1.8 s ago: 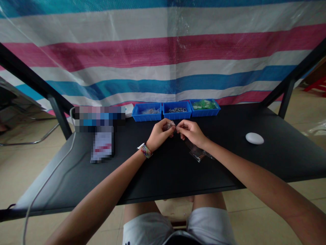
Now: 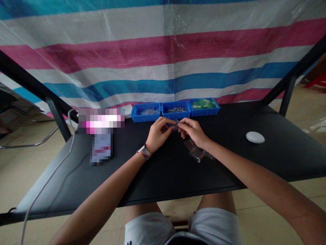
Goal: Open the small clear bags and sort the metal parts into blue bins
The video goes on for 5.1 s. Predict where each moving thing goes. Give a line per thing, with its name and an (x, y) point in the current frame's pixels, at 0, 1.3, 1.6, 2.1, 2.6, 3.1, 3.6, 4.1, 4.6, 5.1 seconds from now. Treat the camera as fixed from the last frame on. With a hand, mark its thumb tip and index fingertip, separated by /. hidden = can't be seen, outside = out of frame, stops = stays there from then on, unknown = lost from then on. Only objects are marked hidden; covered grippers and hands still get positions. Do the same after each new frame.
small clear bag of metal parts: (174, 127) (150, 111) (150, 111) (150, 111) (150, 111) (150, 111) hidden hidden hidden hidden
small clear bag of metal parts: (190, 144) (190, 144) (191, 145) (185, 142) (177, 129) (178, 126) (153, 113) (151, 110) stops
left hand: (174, 128)/(176, 125) (177, 136)/(179, 135) (185, 148)/(191, 144) (183, 148)/(179, 144) (177, 133)/(175, 130) (178, 130)/(174, 128) (159, 115)/(156, 117) (150, 115)/(151, 113) (188, 155)/(196, 147) (189, 158)/(197, 153)
right hand: (177, 123)/(179, 127) (183, 119)/(182, 123) (185, 117)/(184, 122) (182, 122)/(181, 125) (178, 127)/(178, 126) (179, 125)/(179, 126) (181, 126)/(179, 124) (180, 128)/(178, 127) (189, 118)/(186, 118) (190, 115)/(188, 116)

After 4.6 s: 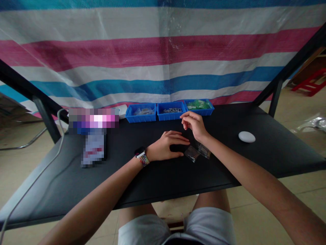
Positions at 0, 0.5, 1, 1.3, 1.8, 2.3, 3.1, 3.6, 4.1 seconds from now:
small clear bag of metal parts: (192, 154) (192, 155) (181, 141) (172, 129) (171, 130) (170, 127) stops
left hand: (183, 155)/(190, 146) (184, 158)/(192, 153) (180, 137)/(179, 140) (171, 126)/(168, 130) (170, 124)/(168, 129) (173, 127)/(169, 129) (175, 130)/(171, 130) stops
right hand: (184, 118)/(181, 119) (185, 116)/(183, 116) (187, 114)/(185, 115) (178, 121)/(176, 122) (173, 128)/(174, 127) (173, 127)/(174, 126) (171, 129)/(173, 129) stops

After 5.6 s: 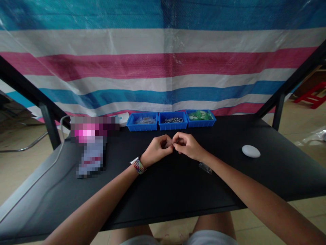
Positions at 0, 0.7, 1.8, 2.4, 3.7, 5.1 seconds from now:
small clear bag of metal parts: (170, 143) (166, 129) (149, 120) stops
small clear bag of metal parts: hidden hidden (206, 165) (205, 160) (178, 153) (172, 135)
left hand: (175, 148)/(169, 148) (170, 135)/(166, 136) (162, 134)/(164, 131) (189, 173)/(202, 160) (183, 160)/(181, 150) (171, 136)/(168, 136)
right hand: (173, 147)/(174, 145) (175, 137)/(175, 133) (182, 132)/(180, 133) (190, 123)/(189, 125) (185, 129)/(183, 131) (174, 139)/(176, 140)

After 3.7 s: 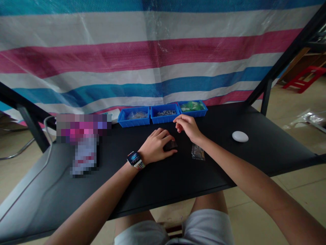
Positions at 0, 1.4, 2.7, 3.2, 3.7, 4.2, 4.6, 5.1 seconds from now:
small clear bag of metal parts: (171, 145) (164, 128) (160, 125) (138, 115) (135, 112) stops
small clear bag of metal parts: (198, 151) (198, 151) (198, 151) (198, 151) (198, 151) (197, 151) (185, 151) (177, 149)
left hand: (177, 150)/(175, 142) (162, 129)/(161, 129) (162, 128)/(158, 132) (136, 117)/(137, 115) (166, 140)/(170, 139) (181, 162)/(195, 154) (182, 158)/(180, 155) (178, 149)/(178, 145)
right hand: (176, 121)/(174, 123) (166, 132)/(168, 132) (167, 128)/(166, 128) (167, 130)/(166, 130) (171, 124)/(170, 126) (176, 118)/(174, 121) stops

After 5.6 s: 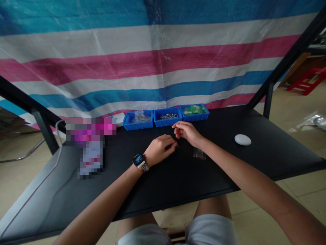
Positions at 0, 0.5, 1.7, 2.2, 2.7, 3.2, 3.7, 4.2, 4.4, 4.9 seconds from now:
small clear bag of metal parts: (174, 144) (166, 134) (168, 135) (168, 136) (168, 134) (168, 136) (168, 129) (151, 122) (144, 120) (144, 119)
left hand: (177, 144)/(178, 148) (166, 131)/(164, 133) (169, 133)/(167, 135) (170, 134)/(167, 137) (170, 134)/(168, 136) (170, 134)/(167, 136) (171, 135)/(167, 134) (157, 125)/(153, 125) (150, 122)/(143, 124) (146, 119)/(141, 115)
right hand: (176, 125)/(174, 128) (168, 136)/(171, 137) (169, 133)/(173, 135) (169, 136)/(171, 136) (168, 137)/(171, 137) (168, 137)/(171, 136) (170, 130)/(171, 131) (172, 127)/(170, 130) (172, 129)/(169, 130) (171, 130)/(169, 131)

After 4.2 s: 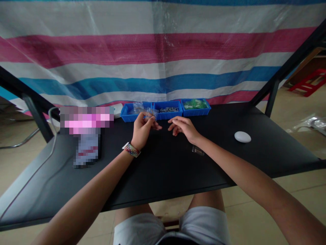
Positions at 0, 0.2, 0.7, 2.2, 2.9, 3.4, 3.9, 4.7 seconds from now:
small clear bag of metal parts: (149, 114) (142, 111) stops
small clear bag of metal parts: (198, 150) (198, 150) (198, 150) (187, 151) (166, 127) (169, 129) (170, 126) (167, 128)
left hand: (156, 117)/(152, 118) (149, 114)/(142, 116) (144, 110)/(139, 107) (188, 157)/(191, 151) (164, 123)/(166, 124) (166, 125)/(168, 125) (169, 126)/(167, 129) (168, 131)/(165, 132)
right hand: (172, 121)/(169, 123) (171, 122)/(168, 124) (170, 123)/(168, 125) (186, 112)/(182, 114) (168, 128)/(170, 129) (168, 128)/(169, 130) (169, 125)/(171, 128) (167, 130)/(168, 130)

